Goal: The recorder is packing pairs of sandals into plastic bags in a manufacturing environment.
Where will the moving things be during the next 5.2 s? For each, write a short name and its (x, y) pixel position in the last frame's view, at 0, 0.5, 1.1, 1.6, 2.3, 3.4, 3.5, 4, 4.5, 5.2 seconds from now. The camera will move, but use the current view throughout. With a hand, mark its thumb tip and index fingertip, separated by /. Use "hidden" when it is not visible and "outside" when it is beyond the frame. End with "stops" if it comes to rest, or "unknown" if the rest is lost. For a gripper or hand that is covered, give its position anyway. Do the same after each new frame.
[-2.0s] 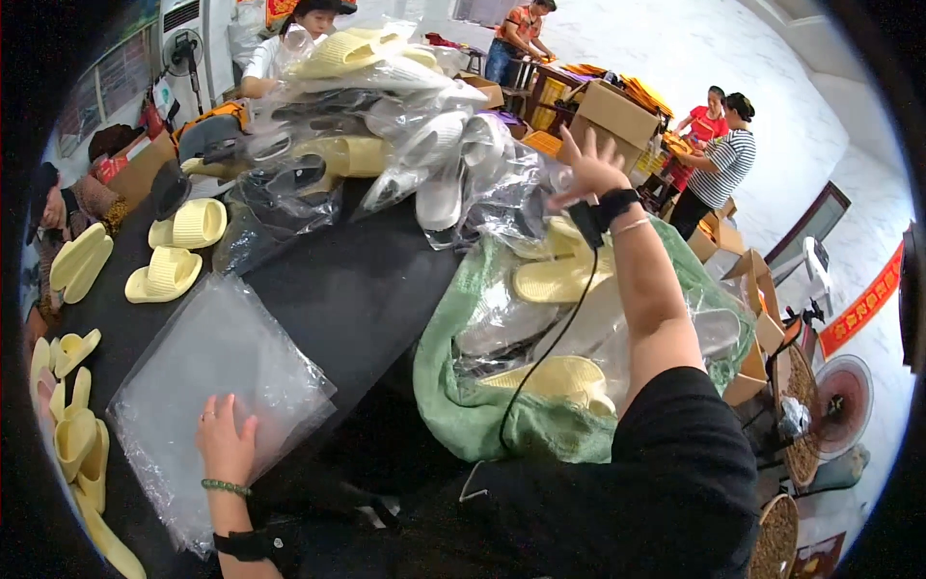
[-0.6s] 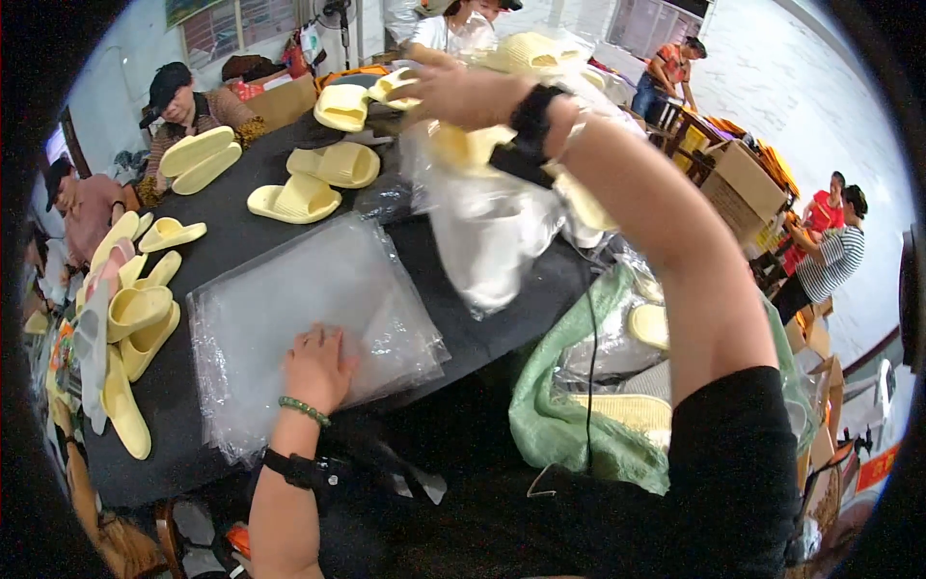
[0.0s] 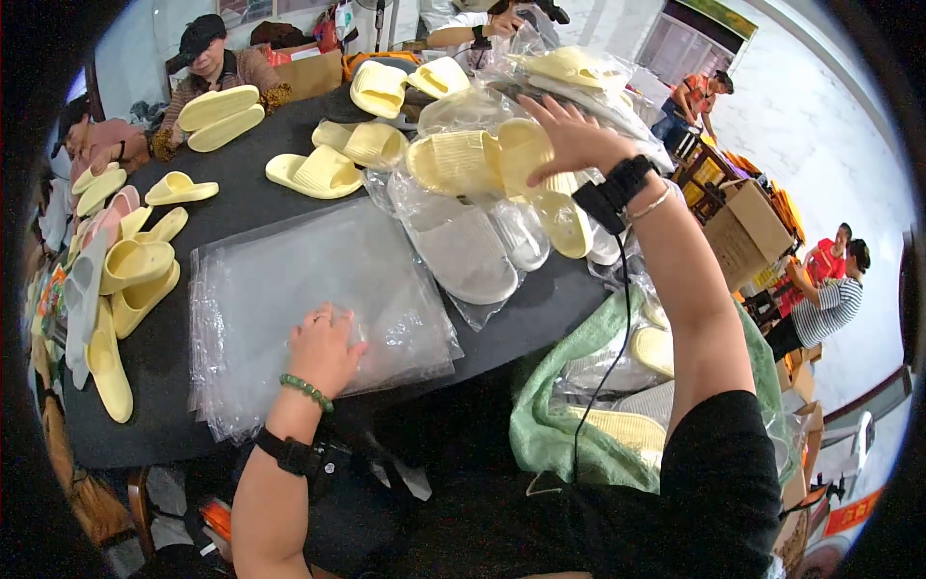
pair of yellow sandals: (503, 171) (496, 129) (273, 222) (262, 301) (282, 320) (297, 322) (302, 331) (314, 300) (318, 308) (302, 305)
clear plastic bag: (503, 171) (490, 129) (271, 206) (282, 301) (286, 313) (298, 313) (299, 321) (300, 307) (311, 309) (302, 314)
left hand: (359, 349)/(347, 315) (356, 344)/(342, 309) (243, 261)/(270, 236) (147, 295)/(153, 286) (232, 379)/(212, 363) (249, 329)/(252, 308) (266, 345)/(269, 316) (293, 324)/(291, 289) (293, 320)/(305, 276) (285, 316)/(288, 276)
right hand: (537, 186)/(524, 97) (546, 89)/(555, 63) (369, 172)/(360, 175) (350, 395)/(339, 367) (341, 231)/(352, 213) (395, 272)/(389, 239) (408, 298)/(395, 270) (405, 302)/(394, 280) (383, 256)/(371, 234) (369, 276)/(377, 239)

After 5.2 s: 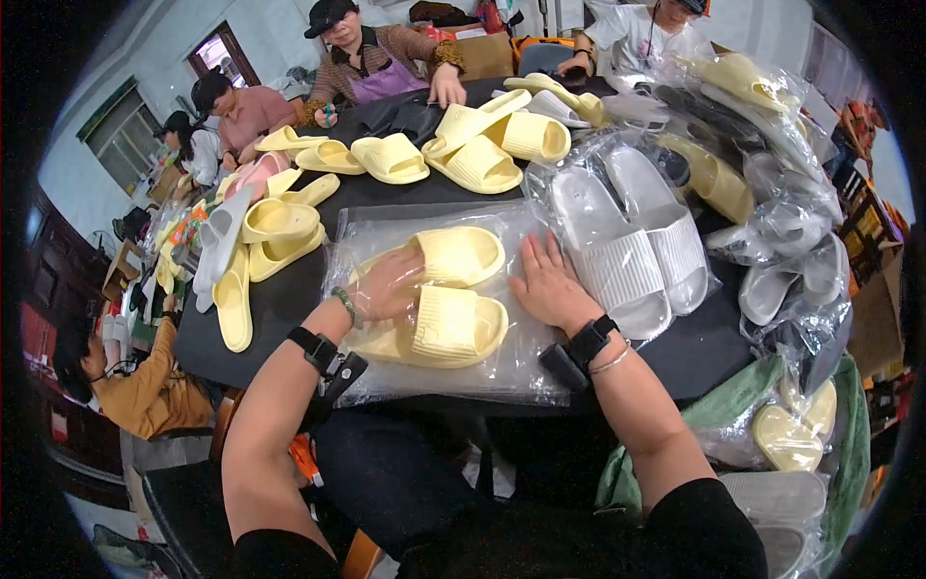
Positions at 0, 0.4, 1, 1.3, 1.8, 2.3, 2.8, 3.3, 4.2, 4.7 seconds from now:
pair of yellow sandals: (437, 297) (372, 298) (313, 229) (444, 282) (359, 299) (209, 180) (234, 245) stops
pair of white sandals: (631, 239) (631, 239) (631, 239) (631, 239) (631, 239) (631, 239) (631, 239) (631, 239) (626, 234) (448, 188)
clear plastic bag: (628, 234) (628, 234) (628, 234) (628, 234) (628, 234) (628, 234) (628, 234) (628, 234) (622, 234) (458, 200)
left hand: (421, 300)/(432, 262) (356, 290)/(364, 280) (285, 232)/(281, 219) (444, 271)/(431, 270) (346, 293)/(342, 289) (190, 185)/(183, 173) (390, 235)/(385, 202) (491, 336)/(470, 292) (494, 329)/(473, 291) (342, 248)/(337, 227)

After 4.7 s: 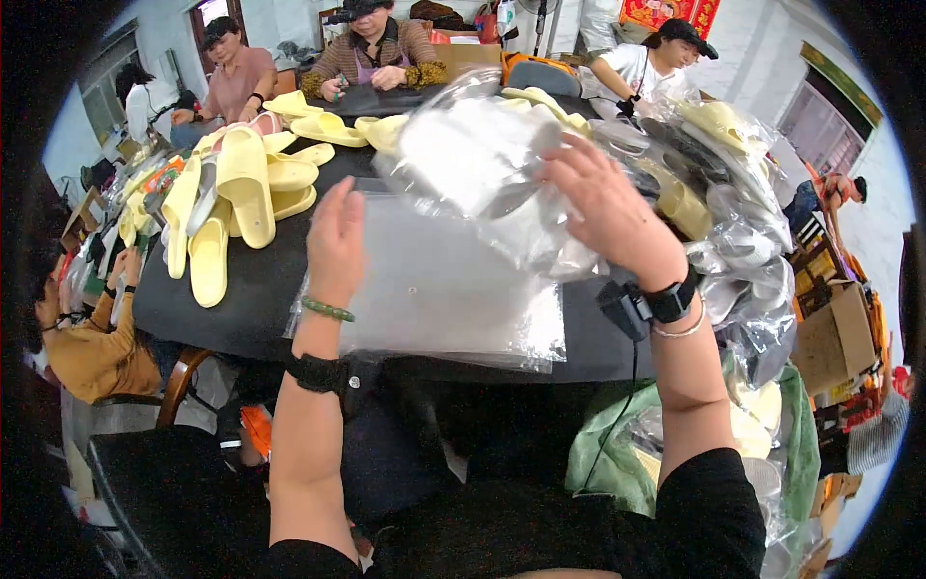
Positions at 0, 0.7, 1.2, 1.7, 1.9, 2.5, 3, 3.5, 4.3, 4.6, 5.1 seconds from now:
pair of white sandals: (477, 162) (423, 263) (440, 270) (446, 270) (447, 266) (457, 261) (458, 260) (469, 267) (308, 258) (227, 193) (487, 269)
clear plastic bag: (485, 174) (427, 266) (440, 275) (439, 273) (432, 275) (438, 270) (440, 268) (445, 266) (439, 273) (429, 273) (416, 276)
left hand: (363, 199)/(353, 182) (349, 231)/(325, 232) (333, 195)/(337, 206) (316, 212)/(325, 233) (307, 221)/(303, 230) (327, 227)/(331, 230) (362, 247)/(375, 210) (426, 276)/(459, 227) (281, 258)/(293, 244) (197, 197)/(202, 176) (456, 269)/(453, 263)
right hand: (576, 213)/(549, 173) (512, 285)/(524, 253) (549, 343)/(548, 311) (530, 211)/(541, 202) (537, 208)/(543, 193) (548, 216)/(553, 201) (548, 221)/(551, 206) (540, 221)/(544, 206) (539, 217)/(547, 203) (533, 213)/(545, 201) (537, 206)/(538, 208)

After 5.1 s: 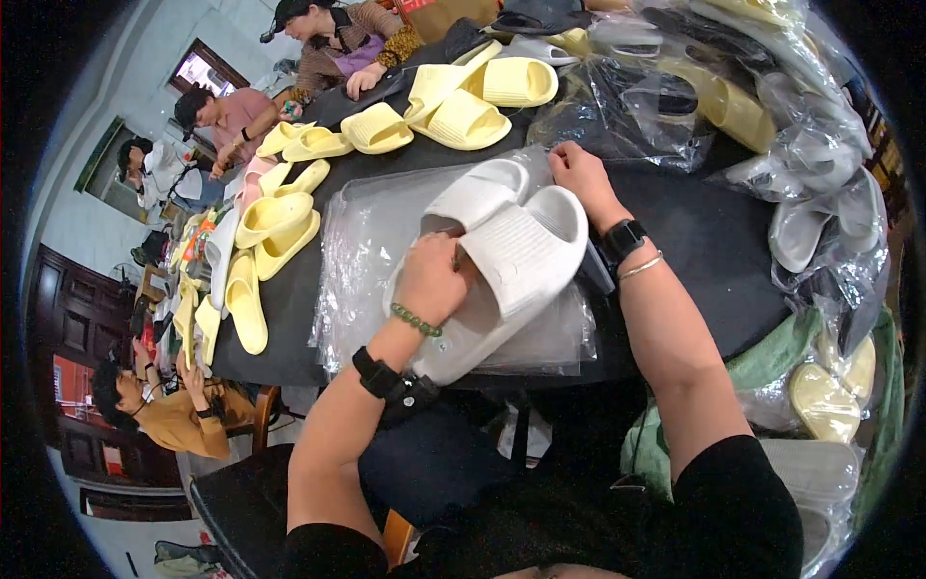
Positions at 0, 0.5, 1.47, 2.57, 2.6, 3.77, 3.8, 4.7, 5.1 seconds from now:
pair of white sandals: (499, 253) (465, 245) (337, 265) (310, 252) (319, 243) (225, 212) (223, 212) (223, 225) (223, 225)
clear plastic bag: (441, 268) (460, 274) (454, 268) stops
left hand: (465, 262)/(461, 255) (432, 250)/(429, 244) (309, 268)/(308, 269) (310, 241)/(300, 238) (329, 238)/(312, 232) (229, 215)/(202, 235) (229, 216)/(202, 235) (503, 320)/(486, 262) (507, 326)/(499, 264)
right hand: (550, 155)/(556, 155) (542, 171)/(540, 160) (563, 283)/(533, 191) (568, 280)/(538, 190) (573, 279)/(546, 189) (564, 284)/(537, 192) (563, 285)/(537, 192) (550, 278)/(528, 191) (542, 275)/(528, 193)

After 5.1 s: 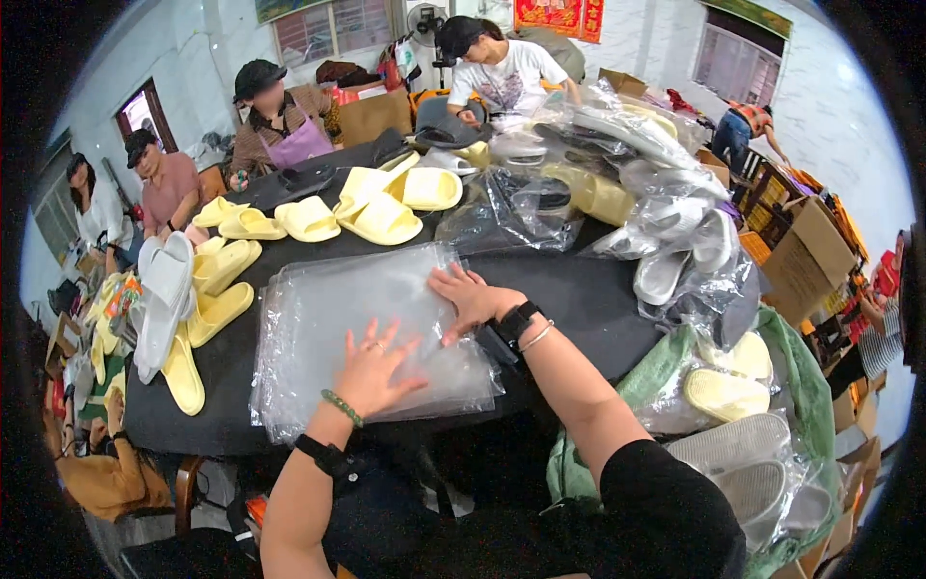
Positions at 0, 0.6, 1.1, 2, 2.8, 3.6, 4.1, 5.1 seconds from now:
bagged pair of pale gray sandals: (738, 470) (738, 470) (738, 470) (733, 461) (767, 293) (484, 276) stops
bagged pair of pale gray sandals: (800, 507) (800, 507) (800, 507) (800, 507) (800, 507) (800, 507) (747, 512) (517, 214)
left hand: (425, 384)/(413, 336) (416, 383)/(411, 344) (410, 381)/(415, 346) (405, 377)/(409, 346) (419, 390)/(421, 354) (402, 383)/(408, 350) (400, 380)/(406, 347) (421, 398)/(421, 358)
right hand: (447, 346)/(431, 281) (600, 286)/(601, 268) (767, 410)/(794, 380) (745, 464)/(788, 421) (838, 294)/(872, 217) (798, 395)/(823, 348) (788, 491)/(810, 471) (574, 183)/(612, 190)

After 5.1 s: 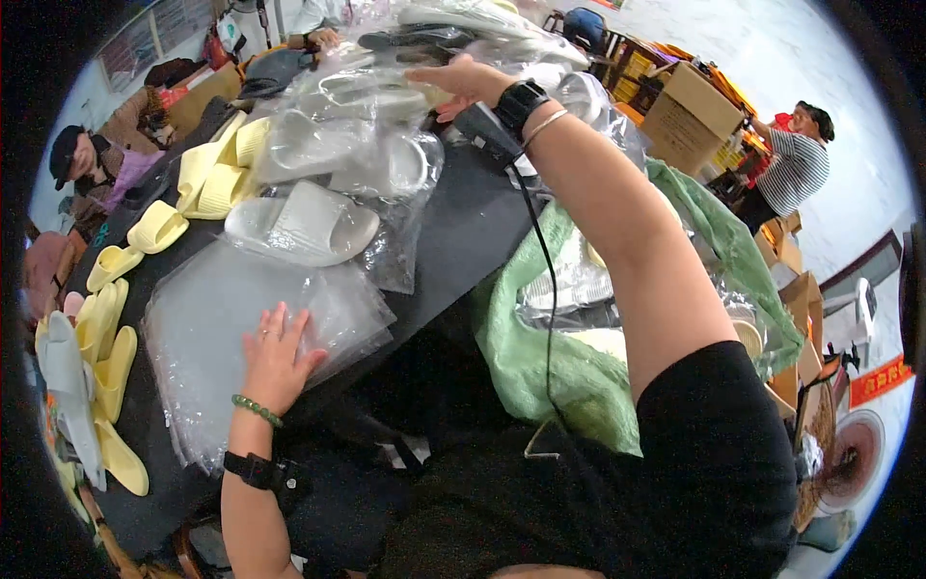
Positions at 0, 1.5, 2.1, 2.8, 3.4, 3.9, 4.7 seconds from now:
bagged pair of pale gray sandals: (336, 203) (336, 203) (336, 203) (336, 203) (309, 210) (328, 156) (326, 184)
bagged pair of pale gray sandals: (347, 123) (316, 124) stops
bagged pair of yellow sandals: (596, 345) (596, 345) (634, 230) (143, 274) (162, 331) (177, 327) (184, 325)
left hand: (318, 356)/(301, 314) (309, 352)/(296, 309) (326, 351)/(307, 310) (337, 345)/(311, 309) (263, 310)/(228, 275) (259, 331)/(243, 301) (265, 345)/(257, 312)
right hand: (405, 76)/(451, 75) (626, 364)/(607, 303) (696, 218)/(642, 136) (268, 264)/(222, 268) (282, 249)/(288, 240) (335, 209)/(325, 200) (266, 232)/(273, 237)

